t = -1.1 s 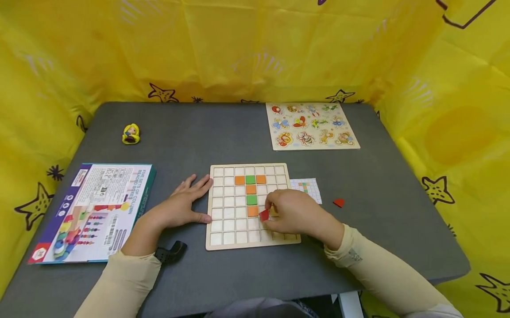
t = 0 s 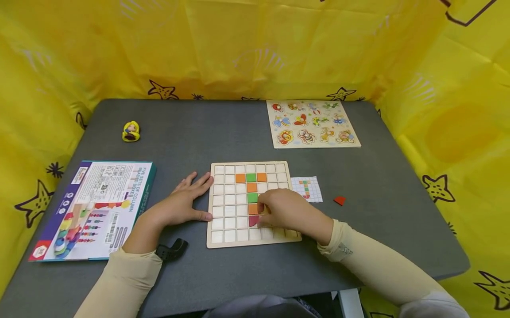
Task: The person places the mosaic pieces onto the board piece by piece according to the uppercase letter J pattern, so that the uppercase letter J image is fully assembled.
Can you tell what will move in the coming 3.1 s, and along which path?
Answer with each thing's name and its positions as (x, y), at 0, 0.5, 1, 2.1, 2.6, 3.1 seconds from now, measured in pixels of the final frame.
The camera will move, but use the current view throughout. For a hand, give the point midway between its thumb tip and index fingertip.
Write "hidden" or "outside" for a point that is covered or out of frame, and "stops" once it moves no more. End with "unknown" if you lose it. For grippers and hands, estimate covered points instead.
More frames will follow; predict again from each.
red quarter-circle mosaic piece: (339, 201) (340, 200) (337, 197) (338, 200) (274, 209) (242, 220)
right hand: (259, 221) (340, 204) (336, 202) (340, 204) (277, 212) (246, 222)

